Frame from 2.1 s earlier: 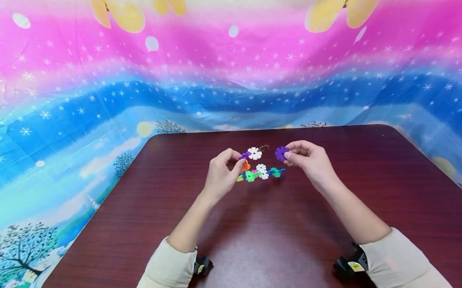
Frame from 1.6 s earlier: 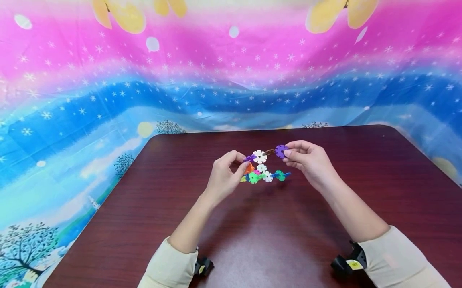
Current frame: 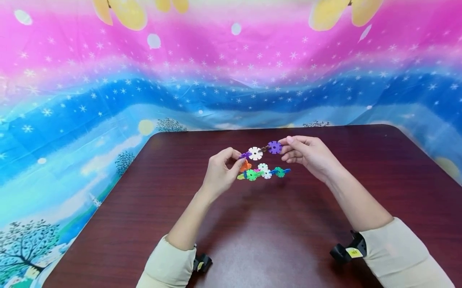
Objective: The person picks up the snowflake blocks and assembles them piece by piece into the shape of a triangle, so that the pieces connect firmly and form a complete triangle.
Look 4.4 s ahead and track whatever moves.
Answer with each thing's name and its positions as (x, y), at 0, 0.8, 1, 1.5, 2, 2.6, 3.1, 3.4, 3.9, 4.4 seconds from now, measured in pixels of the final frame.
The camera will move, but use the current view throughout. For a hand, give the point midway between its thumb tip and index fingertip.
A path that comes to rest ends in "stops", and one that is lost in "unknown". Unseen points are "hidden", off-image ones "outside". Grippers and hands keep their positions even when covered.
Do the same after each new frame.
multicolored snowflake block chain: (253, 165) (217, 156) (212, 157) (213, 159) (216, 160) (225, 163) (235, 167) (237, 168) (239, 171) (238, 174)
purple snowflake block: (274, 147) (228, 132) (223, 133) (223, 136) (227, 137) (239, 142) (252, 149) (256, 152) (258, 154) (256, 157)
white snowflake block: (263, 167) (263, 167) (262, 166) (264, 166) (267, 164) (275, 155) (270, 146) (269, 149) (267, 153) (264, 156)
left hand: (247, 162) (206, 151) (202, 153) (202, 156) (206, 156) (217, 159) (225, 164) (228, 165) stops
right hand: (284, 142) (265, 160) (265, 164) (267, 167) (275, 161) (283, 153) (278, 145) (276, 147) (274, 151) (271, 154)

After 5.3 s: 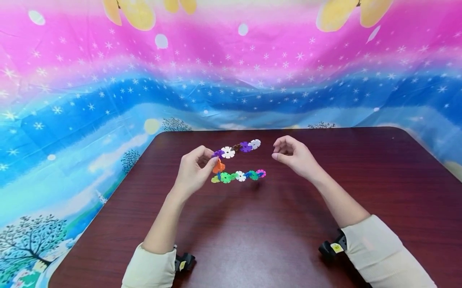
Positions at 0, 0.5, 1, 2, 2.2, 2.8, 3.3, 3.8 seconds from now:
multicolored snowflake block chain: (229, 166) (213, 162) (204, 163) (213, 165) (219, 167) (228, 164) (237, 167) (238, 167)
purple snowflake block: (246, 146) (226, 139) (216, 142) (227, 144) (234, 147) (245, 145) (255, 149) (256, 149)
white snowflake block: (255, 144) (234, 135) (224, 137) (235, 140) (243, 143) (255, 141) (266, 145) (266, 146)
pink snowflake block: (261, 174) (261, 174) (259, 173) (268, 171) (273, 166) (283, 145) (280, 142) (276, 145)
left hand: (219, 160) (201, 157) (192, 160) (202, 161) (208, 162) (218, 160) (227, 164) (228, 164)
right hand: (276, 152) (267, 162) (261, 171) (275, 169) (280, 164) (289, 144) (286, 141) (281, 143)

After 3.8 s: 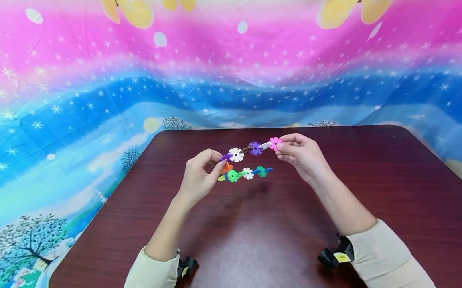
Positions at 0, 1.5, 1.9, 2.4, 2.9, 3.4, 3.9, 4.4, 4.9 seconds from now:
multicolored snowflake block chain: (237, 166) (237, 169) (240, 172) (242, 178) (246, 181) (247, 175) (254, 170) (260, 176) (263, 180)
purple snowflake block: (255, 148) (253, 149) (253, 148) hidden hidden hidden hidden (253, 164) (257, 172)
white snowflake block: (265, 146) (262, 146) (263, 144) (259, 146) (257, 141) (255, 137) (250, 140) (260, 155) (266, 163)
pink snowflake block: (275, 144) (271, 144) (272, 143) (268, 144) (267, 141) (261, 129) (253, 130) (266, 146) (272, 154)
left hand: (227, 163) (225, 169) (227, 160) (267, 148) (263, 146) (259, 137) (252, 136) (263, 152) (269, 160)
right hand: (281, 142) (277, 142) (279, 140) (274, 141) (283, 144) (293, 163) (297, 141) (293, 138) (290, 141)

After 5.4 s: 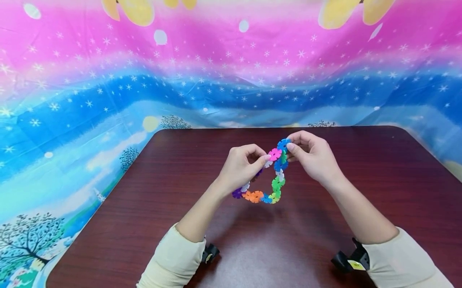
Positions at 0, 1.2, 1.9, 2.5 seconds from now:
multicolored snowflake block chain: (263, 180) (260, 179) (267, 173) (280, 173)
purple snowflake block: (258, 173) hidden (254, 163) (270, 162)
white snowflake block: (269, 163) (263, 162) (262, 153) (273, 154)
pink snowflake block: (274, 154) (271, 154) (266, 144) (277, 146)
left hand: (271, 159) (267, 157) (262, 149) (266, 171)
right hand: (288, 144) (283, 161) (289, 178) (301, 175)

